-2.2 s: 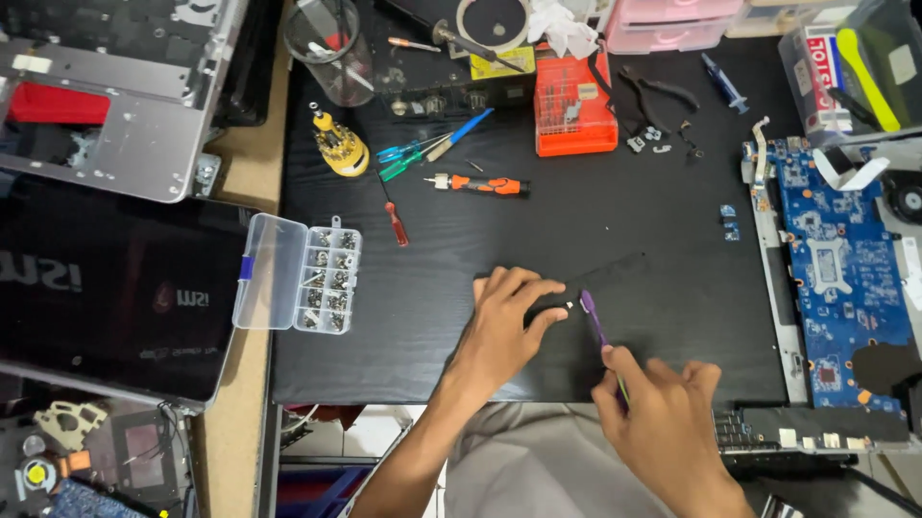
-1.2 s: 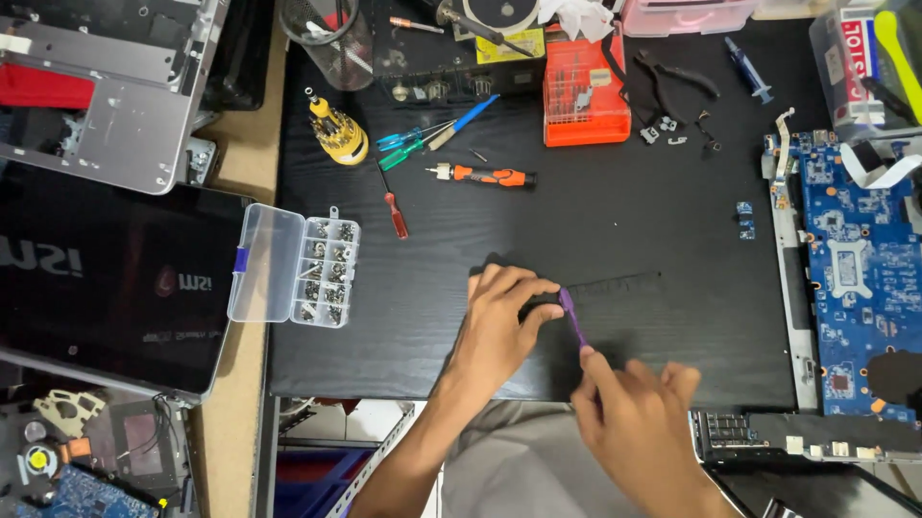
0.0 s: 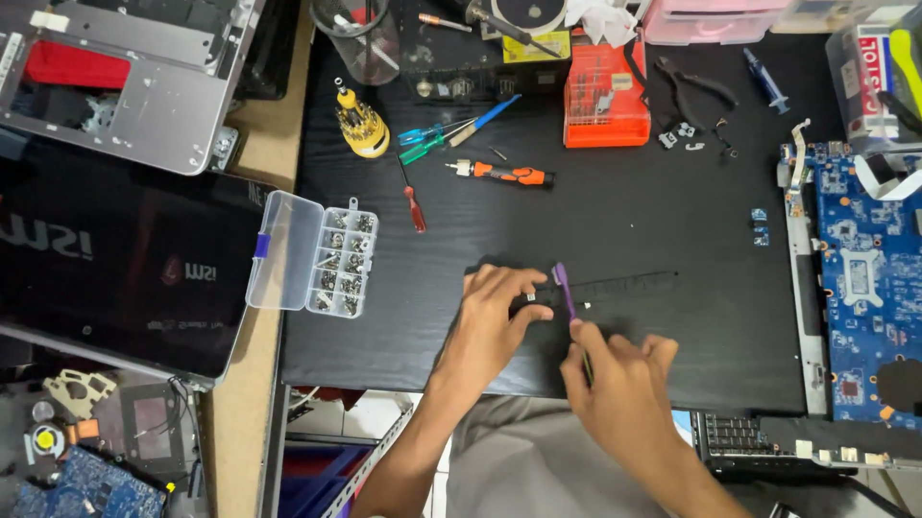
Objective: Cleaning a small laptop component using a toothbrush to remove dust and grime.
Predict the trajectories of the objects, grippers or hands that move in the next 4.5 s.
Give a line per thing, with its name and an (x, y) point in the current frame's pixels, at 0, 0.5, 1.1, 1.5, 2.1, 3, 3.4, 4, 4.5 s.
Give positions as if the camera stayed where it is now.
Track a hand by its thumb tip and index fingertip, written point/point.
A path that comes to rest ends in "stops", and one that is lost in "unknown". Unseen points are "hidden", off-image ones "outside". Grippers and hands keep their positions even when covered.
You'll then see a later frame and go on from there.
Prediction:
purple toothbrush: (573, 319) (564, 340) (536, 338) (530, 328) (617, 351) (625, 318) (648, 305) (665, 303) (634, 329)
left hand: (550, 308)/(545, 285) (555, 318)/(532, 292) (519, 309)/(516, 293) (523, 312)/(507, 297) (523, 307)/(522, 287) (537, 311)/(527, 309) (535, 309)/(526, 306) (532, 298)/(536, 288) (538, 302)/(538, 284)
right hand: (578, 352)/(569, 338) (574, 377)/(568, 363) (545, 373)/(540, 356) (539, 360)/(532, 345) (623, 390)/(619, 373) (624, 354)/(625, 339) (645, 338)/(648, 336) (664, 332)/(670, 311) (632, 360)/(630, 334)

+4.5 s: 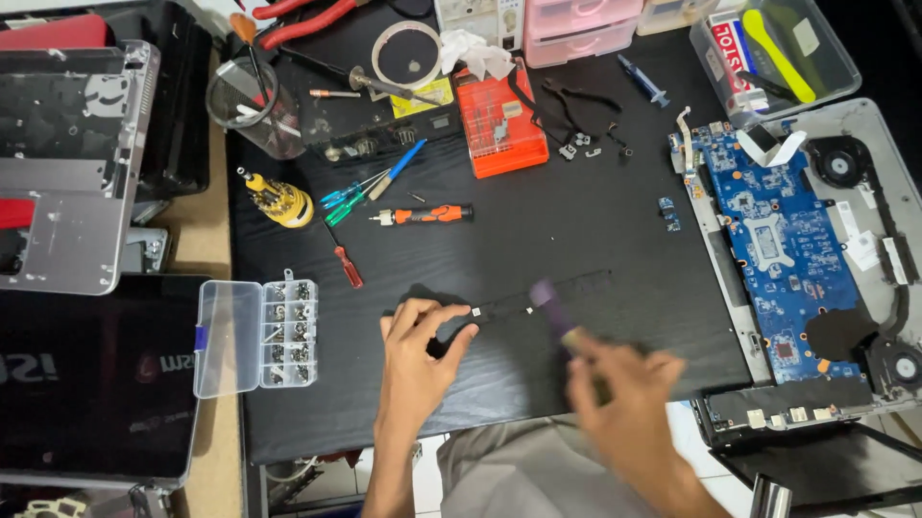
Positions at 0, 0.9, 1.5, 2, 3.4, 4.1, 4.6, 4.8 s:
purple toothbrush: (571, 337) (558, 346) (552, 331) (551, 313) (582, 332) (575, 307) (585, 319) (596, 303)
left hand: (475, 330)/(471, 313) (509, 316)/(507, 297) stops
right hand: (576, 366)/(567, 342) (568, 387)/(553, 344) (564, 383)/(550, 337) (560, 360)/(548, 315) (589, 380)/(580, 321) (582, 368)/(577, 307) (600, 391)/(591, 322) (599, 366)/(596, 302)

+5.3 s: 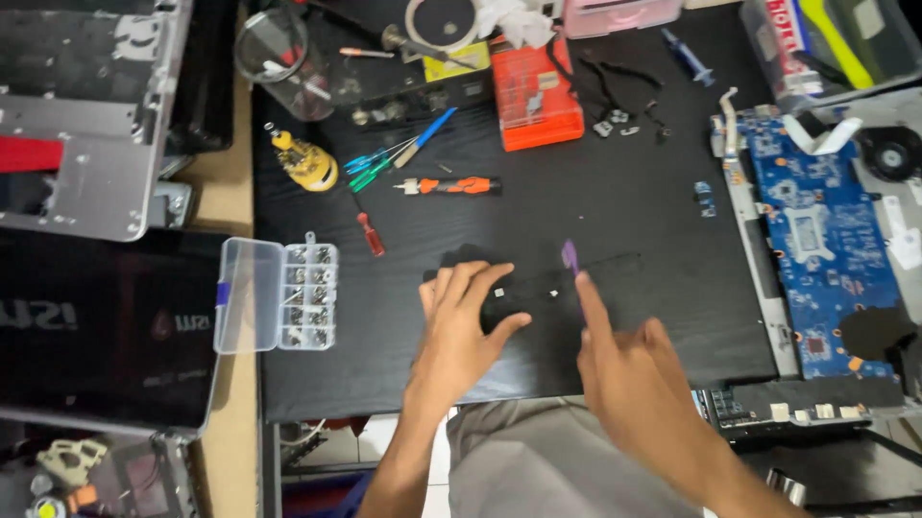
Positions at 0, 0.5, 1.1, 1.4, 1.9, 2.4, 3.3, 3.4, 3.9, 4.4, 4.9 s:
purple toothbrush: (581, 281) (514, 319) (535, 295) (529, 287) (537, 317) (530, 318) (633, 264) (641, 258) (648, 315) (635, 297) (646, 299)
long black plastic strip: (552, 279) (550, 287) (548, 277) (548, 280) (549, 281) (549, 280) (545, 295) (536, 293) (666, 280) (698, 268) (700, 268)
left hand: (529, 316)/(511, 269) (486, 311)/(484, 294) (486, 312)/(485, 298) (486, 312)/(485, 300) (487, 313)/(485, 297) (487, 310)/(485, 298) (478, 309)/(476, 302) (471, 307)/(467, 292) (625, 218)/(635, 206) (686, 186)/(696, 179) (709, 143)/(724, 150)
right hand: (585, 348)/(582, 281) (547, 393)/(522, 319) (555, 366)/(540, 294) (541, 347)/(532, 283) (573, 397)/(545, 319) (566, 398)/(539, 319) (641, 303)/(642, 273) (650, 301)/(651, 269) (652, 354)/(662, 314) (640, 328)/(638, 289) (649, 330)/(658, 293)

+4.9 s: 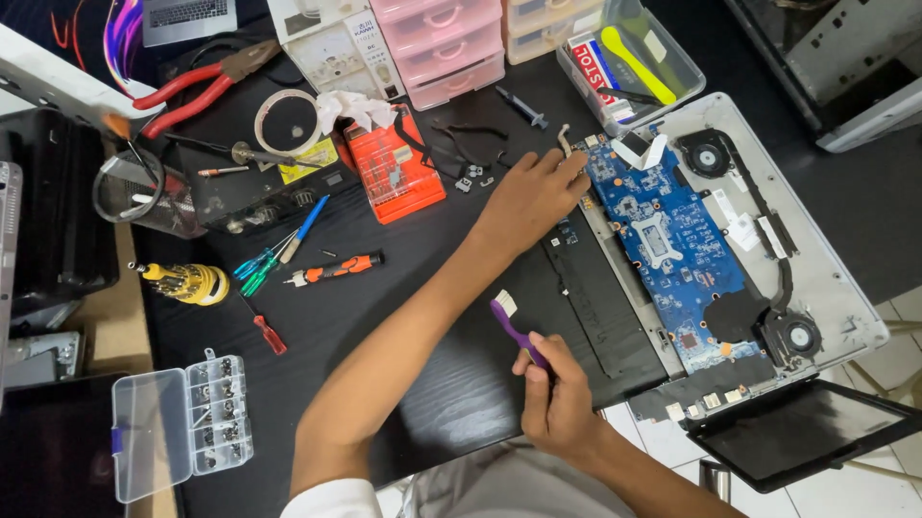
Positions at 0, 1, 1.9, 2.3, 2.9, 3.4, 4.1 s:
purple toothbrush: (524, 341) (518, 288) (477, 322) (470, 330) (464, 335) (474, 315) (476, 312)
white ribbon cable with gold connector: (568, 148) (437, 304) (424, 312) (421, 314) (416, 312) (423, 310) (426, 314)
left hand: (559, 179)/(571, 183) (437, 301)/(427, 315) (428, 316)/(432, 309) (428, 315)/(422, 320) (429, 317)/(431, 309) (441, 318)/(418, 326) (442, 316)/(426, 324)
right hand: (535, 369)/(531, 334) (543, 317)/(534, 300) (509, 352)/(483, 327) (500, 359)/(472, 336) (493, 358)/(463, 338) (496, 343)/(472, 318) (498, 352)/(476, 317)

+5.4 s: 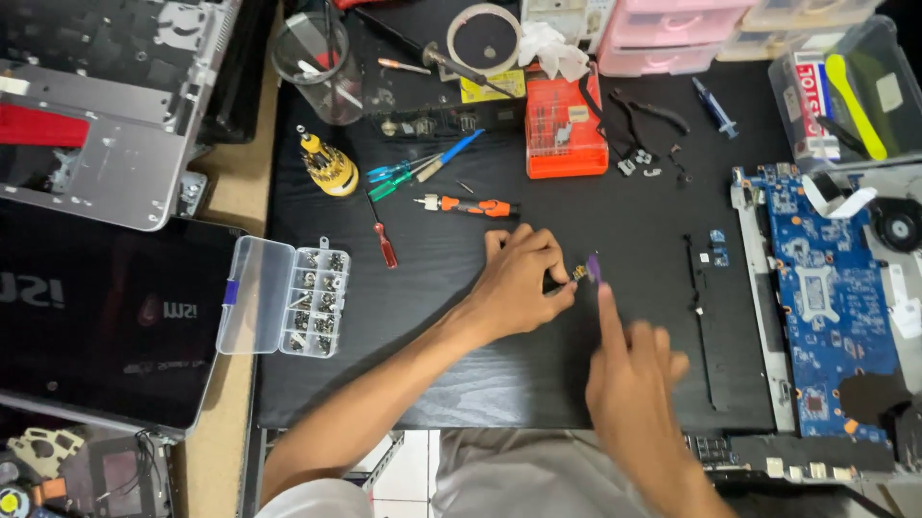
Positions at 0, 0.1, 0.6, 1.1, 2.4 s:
purple toothbrush: (602, 291) (588, 308) (599, 279) (588, 295) (598, 276)
right hand: (607, 351)/(604, 294) (597, 375)/(590, 315) (609, 337)/(599, 283) (601, 355)/(589, 298) (608, 344)/(600, 284)

